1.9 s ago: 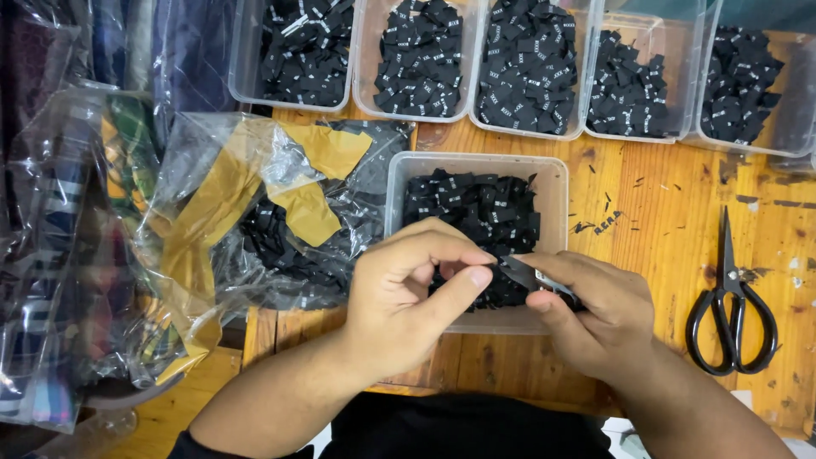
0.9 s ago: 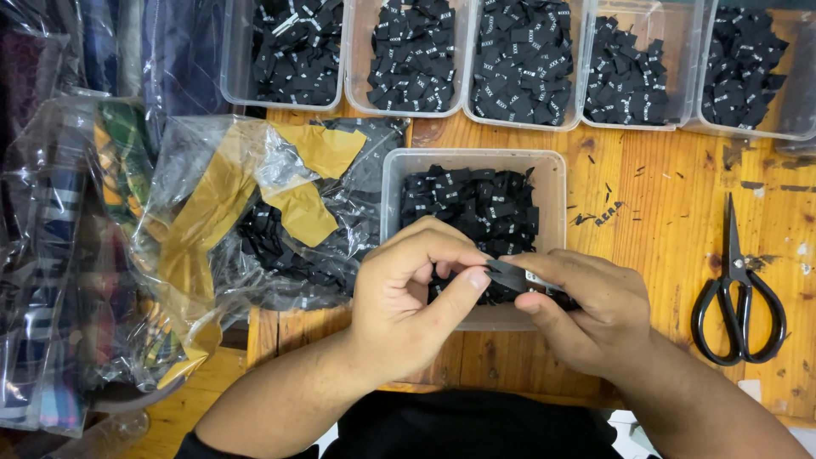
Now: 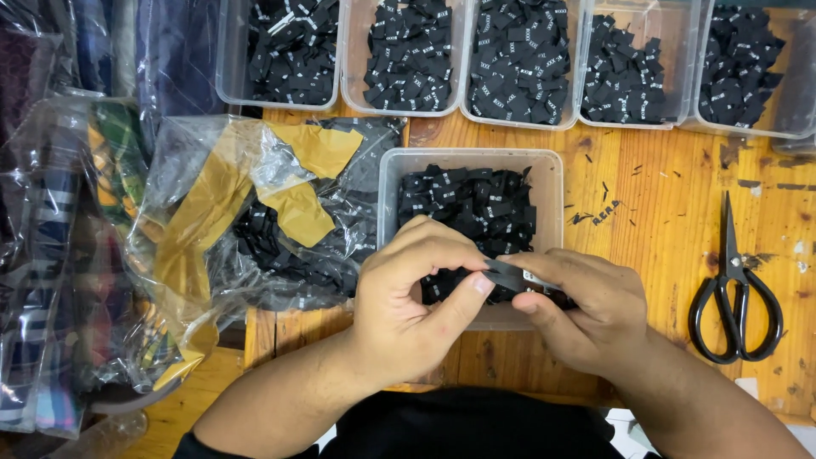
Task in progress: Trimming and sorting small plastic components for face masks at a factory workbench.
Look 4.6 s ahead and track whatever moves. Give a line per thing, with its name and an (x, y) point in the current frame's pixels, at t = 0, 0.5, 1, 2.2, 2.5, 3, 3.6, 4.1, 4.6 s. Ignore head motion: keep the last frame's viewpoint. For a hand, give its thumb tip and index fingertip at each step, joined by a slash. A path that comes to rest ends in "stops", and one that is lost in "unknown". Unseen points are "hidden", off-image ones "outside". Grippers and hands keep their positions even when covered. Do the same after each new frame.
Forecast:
right hand: (516, 303)/(502, 262) (517, 302)/(503, 262) (516, 305)/(503, 264) (531, 295)/(515, 260) (522, 298)/(505, 267) (518, 299)/(505, 269) (531, 294)/(513, 258) stops

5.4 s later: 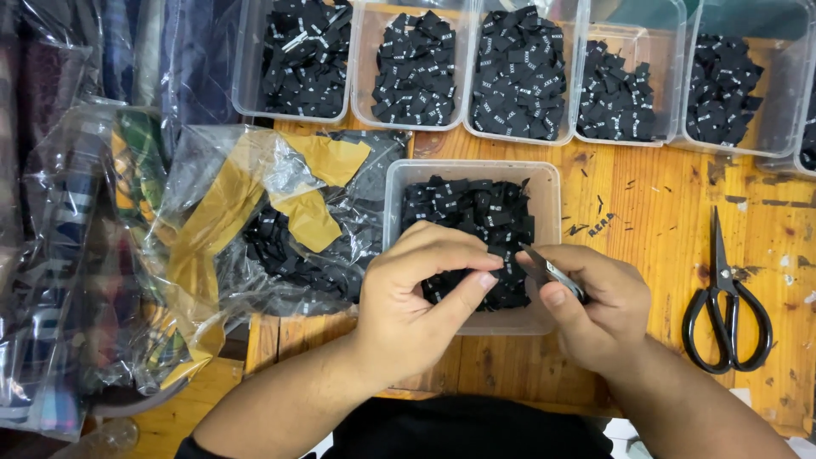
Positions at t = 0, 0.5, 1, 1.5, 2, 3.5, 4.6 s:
small black thread snips: (552, 273) (549, 271) (543, 274) (528, 287) (524, 285) (535, 287) (534, 286)
small black fabric size label: (495, 272) (489, 263) (495, 264) (480, 273) (477, 273) (488, 273) (486, 274)
left hand: (492, 271)/(500, 266) (484, 264)/(494, 263) (485, 265)/(491, 263) (471, 271)/(472, 275) (469, 272)/(473, 272) (481, 273)/(483, 271) (479, 275)/(486, 272)
right hand: (549, 286)/(530, 256) (546, 285)/(527, 253) (532, 292)/(525, 258) (517, 308)/(513, 270) (512, 303)/(512, 268) (524, 305)/(522, 269) (519, 303)/(522, 265)

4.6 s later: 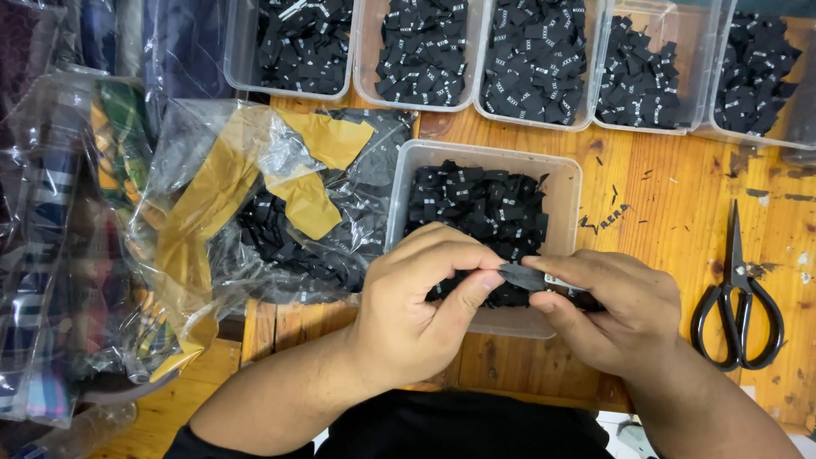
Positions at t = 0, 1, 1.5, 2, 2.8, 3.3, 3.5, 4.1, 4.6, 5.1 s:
small black thread snips: (546, 282) (608, 239) (622, 204) (609, 202) (614, 205) (606, 184) (600, 188) (604, 187) (600, 193) (610, 224)
small black fabric size label: (498, 270) (489, 256) (367, 195) (365, 142) hidden hidden hidden hidden hidden hidden
small black fabric size label: hidden hidden hidden hidden hidden hidden hidden (528, 204) (532, 200) (548, 225)
left hand: (492, 272)/(499, 269) (478, 261)/(490, 237) (354, 179)/(364, 186) (366, 164)/(336, 138) (409, 136)/(418, 138) (477, 224)/(493, 227) (476, 221)/(484, 227) (520, 209)/(517, 209) (518, 201)/(525, 211) (531, 233)/(535, 236)
right hand: (530, 300)/(533, 259) (599, 256)/(603, 216) (620, 225)/(620, 190) (604, 225)/(608, 193) (613, 221)/(618, 189) (613, 203)/(605, 175) (604, 206)/(596, 175) (610, 207)/(598, 177) (603, 213)/(593, 184) (614, 251)/(590, 212)

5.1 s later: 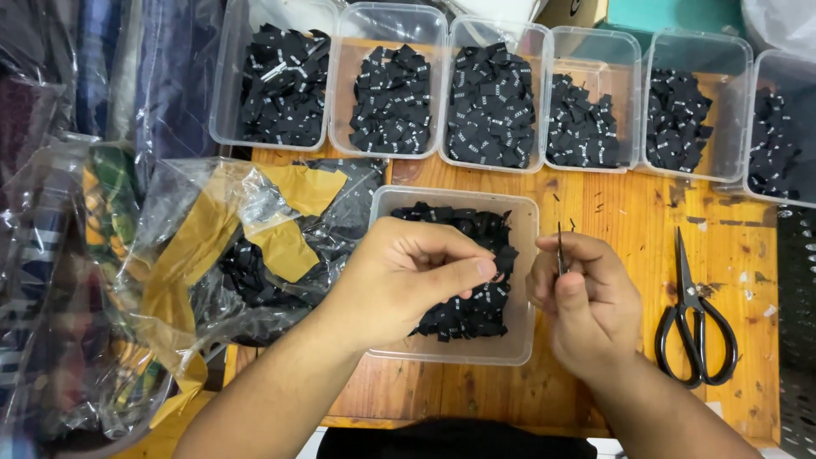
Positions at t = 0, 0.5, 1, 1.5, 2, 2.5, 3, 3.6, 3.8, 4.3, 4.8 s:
small black thread snips: (561, 258) (586, 295) (598, 286) (589, 296) (567, 300) (588, 302) (554, 294) (541, 285) stops
small black fabric size label: (504, 261) (521, 295) (529, 289) (521, 289) (517, 298) (522, 291) (498, 272) stops
left hand: (489, 270)/(494, 272) (511, 299)/(513, 306) (508, 302)/(512, 305) (522, 308)/(522, 276) (506, 296)/(521, 259) (521, 300)/(521, 292) (499, 282)/(492, 271) (492, 268)/(500, 265) stops
right hand: (565, 282)/(544, 247) (537, 292)/(529, 292) (551, 282)/(548, 284) (542, 286)/(531, 287) (523, 301)/(517, 277) (539, 299)/(527, 288) (571, 302)/(523, 281) (533, 305)/(527, 262) (530, 307)/(527, 266) stops

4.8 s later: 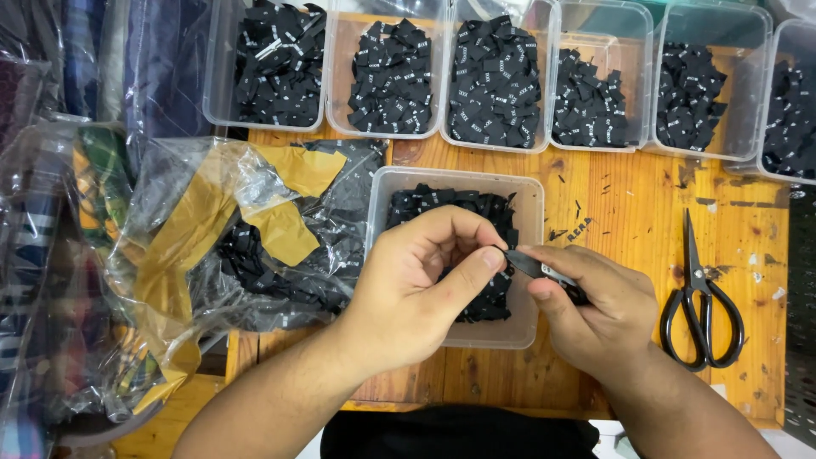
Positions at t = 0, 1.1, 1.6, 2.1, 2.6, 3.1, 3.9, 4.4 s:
small black thread snips: (543, 272) (565, 260) (571, 269) (577, 270) (554, 284) (554, 261) (555, 275) (555, 273)
small black fabric size label: (504, 254) (500, 241) (534, 243) (540, 256) (517, 274) (512, 255) (514, 274) (514, 275)
left hand: (496, 253)/(500, 253) (497, 253)/(501, 219) (497, 270)/(541, 249) (513, 286)/(546, 235) (511, 273)/(508, 265) (507, 265)/(493, 240) (507, 284)/(493, 268) (504, 283)/(503, 270)
right hand: (531, 288)/(527, 251) (566, 274)/(543, 240) (538, 276)/(538, 256) (547, 267)/(547, 264) (528, 287)/(526, 277) (565, 282)/(530, 264) (539, 287)/(538, 266) (540, 288)/(541, 263)

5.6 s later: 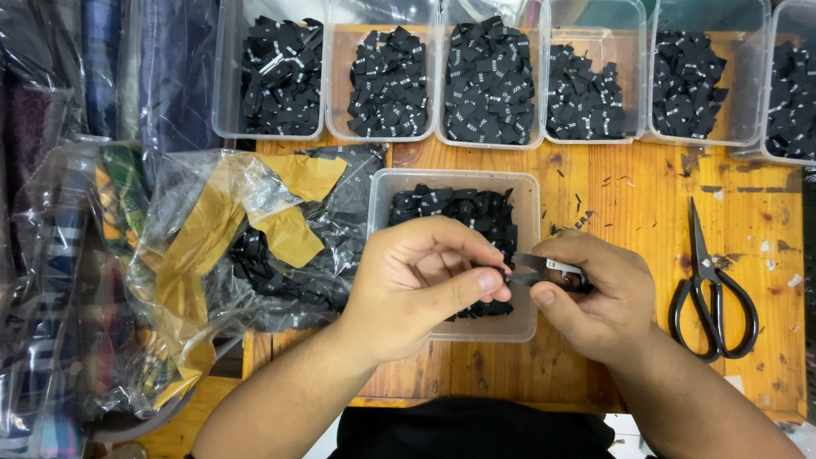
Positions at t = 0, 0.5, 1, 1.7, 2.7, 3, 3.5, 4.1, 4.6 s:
small black fabric size label: (505, 273) (503, 273) (502, 272) (496, 261) stops
left hand: (496, 282)/(494, 261) (495, 281)/(493, 257) (494, 280)/(491, 256) (489, 269)/(485, 248) (492, 271)/(490, 257) (487, 268)/(491, 253) stops
right hand: (536, 288)/(532, 262) (531, 289)/(531, 264) (535, 285)/(531, 265) (523, 292)/(524, 261) stops

